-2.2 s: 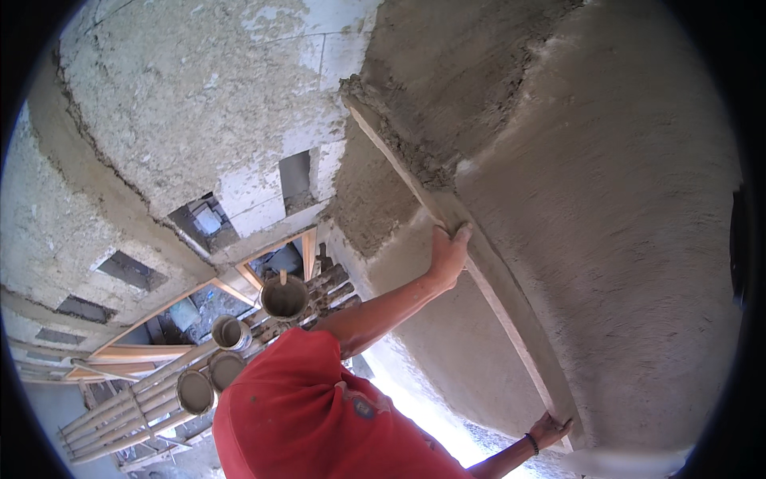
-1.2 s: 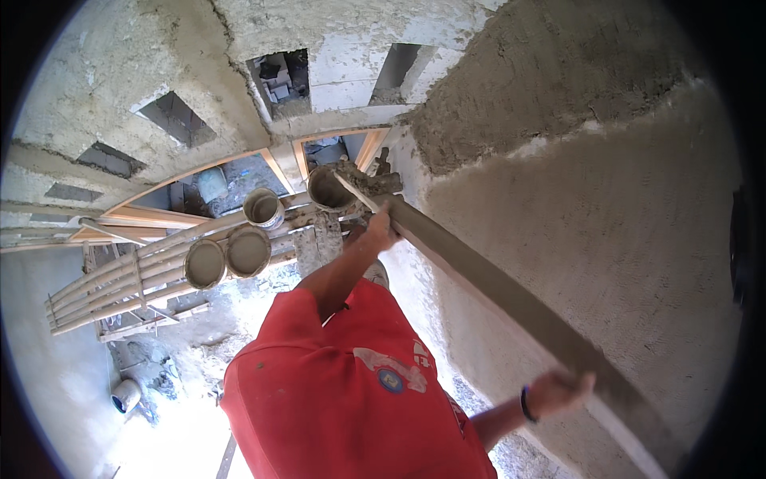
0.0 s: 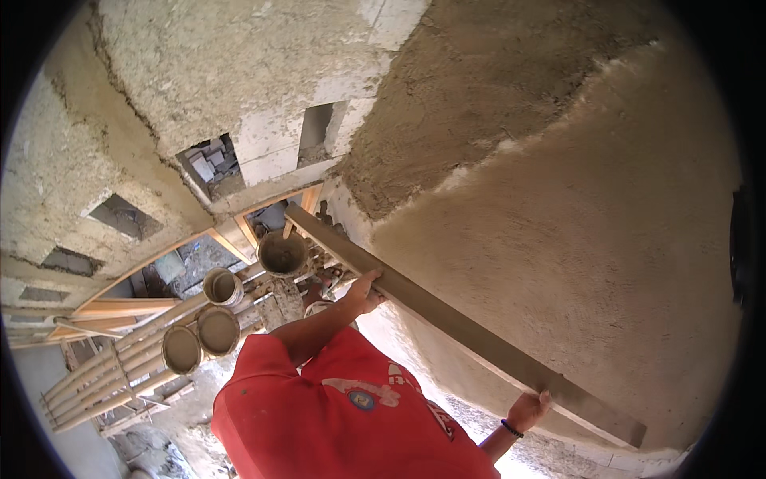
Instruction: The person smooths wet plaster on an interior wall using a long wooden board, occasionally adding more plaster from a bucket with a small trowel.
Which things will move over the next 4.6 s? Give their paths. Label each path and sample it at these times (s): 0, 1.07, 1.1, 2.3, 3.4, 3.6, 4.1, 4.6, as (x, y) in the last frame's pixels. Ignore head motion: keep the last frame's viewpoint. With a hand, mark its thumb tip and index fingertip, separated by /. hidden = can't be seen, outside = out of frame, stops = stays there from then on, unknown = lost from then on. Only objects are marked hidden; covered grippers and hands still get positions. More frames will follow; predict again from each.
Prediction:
long wooden screed board: (440, 317) (453, 283) (451, 278) (490, 245) (535, 224) (527, 229) (511, 238) (535, 225)
left hand: (380, 270)/(386, 271) (438, 238)/(433, 240) (435, 235)/(430, 237) (498, 214)/(491, 205) (536, 199)/(523, 186) (531, 197)/(518, 187) (512, 203)/(500, 187) (547, 194)/(533, 181)
right hand: (547, 394)/(552, 383) (503, 379)/(506, 379) (503, 376)/(505, 376) (529, 383)/(524, 378) (547, 388)/(551, 395) (543, 382)/(562, 390) (543, 386)/(563, 379) (571, 394)/(588, 388)

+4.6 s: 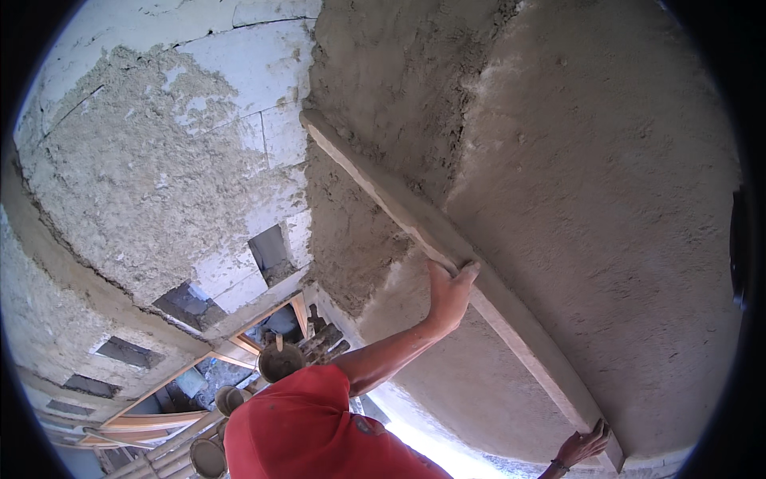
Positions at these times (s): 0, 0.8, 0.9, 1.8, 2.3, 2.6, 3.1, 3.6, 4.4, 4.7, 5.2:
long wooden screed board: (485, 291) (482, 296) (477, 304) (477, 298) (486, 294) (494, 289) (486, 304) (506, 273) (547, 248) (602, 214) (580, 266)
left hand: (475, 264)/(458, 253) (469, 271)/(452, 256) (463, 274)/(447, 262) (466, 271)/(453, 254) (472, 263)/(456, 248) (477, 258)/(459, 246) (474, 272)/(456, 258) (491, 244)/(472, 233) (533, 205)/(516, 206) (591, 164)/(568, 163) (575, 243)/(546, 212)
right hand: (590, 430)/(606, 420) (588, 435)/(603, 420) (586, 437)/(600, 421) (586, 429)/(599, 416) (587, 429)/(601, 414) (591, 431)/(605, 415) (589, 431)/(601, 418) (597, 426)/(613, 412) (632, 417)/(651, 408) (647, 410)/(667, 403) (621, 437)/(640, 433)

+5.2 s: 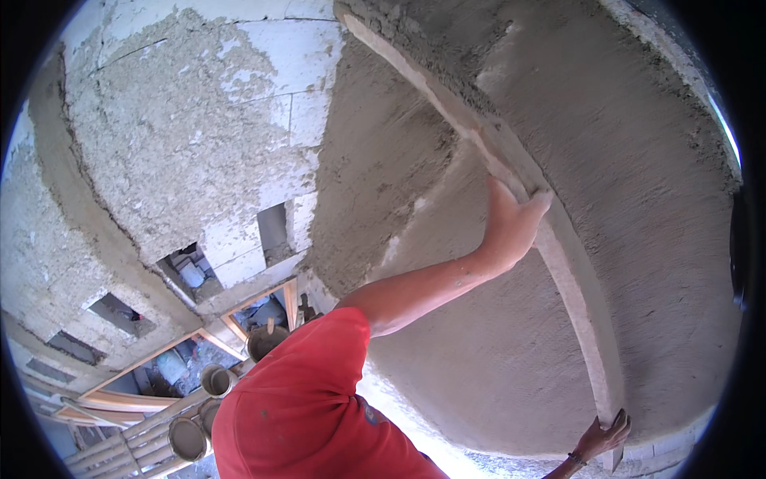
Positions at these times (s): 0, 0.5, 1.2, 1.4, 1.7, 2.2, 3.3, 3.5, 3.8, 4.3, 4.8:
long wooden screed board: (555, 236) (453, 348) (373, 390) (357, 349) (349, 350) (411, 375) (472, 321) (479, 314) (482, 274) (535, 228) (521, 211)
left hand: (544, 197)/(522, 179) (428, 324)/(422, 318) (326, 353)/(334, 352) (301, 342)/(308, 343) (297, 345)/(301, 346) (341, 340)/(347, 340) (429, 270)/(427, 263) (423, 250)/(421, 244) (464, 239)/(461, 230) (514, 186)/(501, 180) (490, 193)/(470, 175)
right hand: (608, 416)/(627, 410) (585, 459)/(601, 449) (524, 476)/(560, 433) (421, 386)/(410, 368) (383, 363)/(366, 347) (550, 420)/(549, 399) (544, 415)/(558, 403) (541, 403)/(555, 392) (572, 418)/(589, 404) (622, 400)/(639, 382) (618, 365)/(633, 355)

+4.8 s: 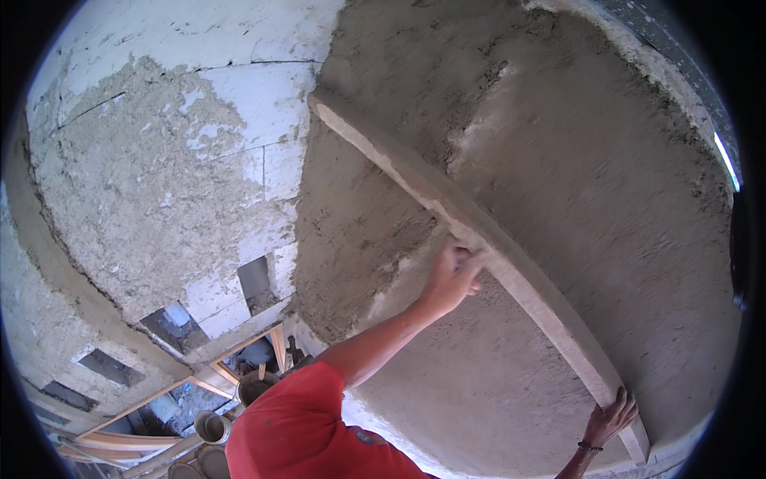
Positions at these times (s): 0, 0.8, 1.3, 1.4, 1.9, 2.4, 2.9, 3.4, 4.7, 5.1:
long wooden screed board: (509, 266) (465, 264) (494, 234) (488, 241) (506, 220) (517, 214) (527, 196) (510, 224) (523, 206) (538, 198)
left hand: (478, 257)/(455, 236) (460, 265)/(450, 228) (482, 236)/(470, 197) (479, 240)/(464, 205) (493, 214)/(476, 179) (503, 212)/(480, 172) (513, 198)/(491, 159) (507, 219)/(484, 178) (508, 207)/(489, 167) (521, 201)/(501, 158)
right hand: (611, 396)/(626, 387) (601, 405)/(612, 396) (611, 391)/(626, 385) (606, 397)/(619, 390) (623, 383)/(642, 378) (623, 379)/(642, 377) (637, 375)/(657, 370) (630, 381)/(647, 378) (627, 380)/(648, 373) (647, 388)/(665, 376)

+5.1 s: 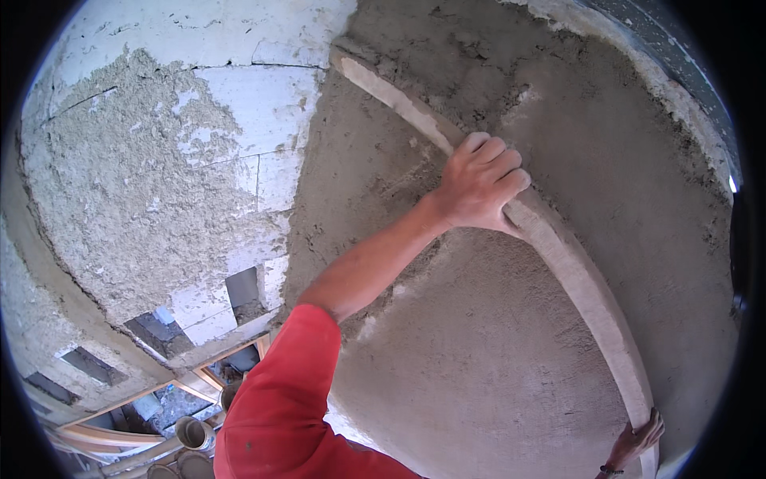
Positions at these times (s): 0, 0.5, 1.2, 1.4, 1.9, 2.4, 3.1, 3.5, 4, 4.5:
long wooden screed board: (547, 231) (552, 217) (576, 199) (534, 236) (573, 194) (591, 185) (554, 211) (514, 254) (581, 184) (620, 150)
left hand: (531, 237)/(516, 191) (532, 219)/(523, 171) (557, 201)/(549, 143) (522, 237)/(510, 191) (557, 199)/(543, 142) (577, 180)/(567, 124) (533, 211)/(528, 159) (496, 254)/(484, 212) (561, 188)/(553, 126) (598, 149)/(591, 85)
right hand: (638, 423)/(657, 411) (637, 417)/(658, 405) (647, 414)/(666, 405) (624, 415)/(644, 410) (658, 408)/(676, 398) (659, 406)/(678, 402) (635, 411)/(656, 402) (617, 420)/(641, 408) (650, 408)/(669, 400) (664, 397)/(683, 394)

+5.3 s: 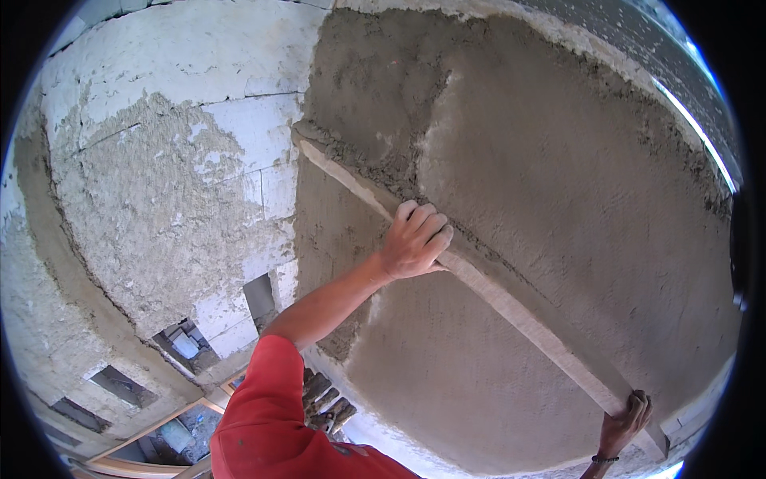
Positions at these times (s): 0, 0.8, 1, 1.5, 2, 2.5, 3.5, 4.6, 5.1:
long wooden screed board: (482, 274) (456, 393) (455, 406) (455, 434) (430, 447) (401, 460) (347, 438) (401, 402) (363, 406)
left hand: (450, 267)/(449, 232) (402, 376)/(414, 363) (402, 392)/(417, 379) (398, 421)/(423, 403) (378, 432)/(391, 418) (346, 444)/(355, 430) (293, 432)/(280, 423) (295, 404)/(301, 406) (283, 404)/(290, 404)
right hand: (617, 404)/(638, 393) (589, 462)/(602, 450) (584, 472)/(595, 456) outside/(579, 465) outside/(569, 467) outside/(532, 468) (387, 453)/(376, 435) (372, 448)/(383, 421) (301, 426)/(296, 397)

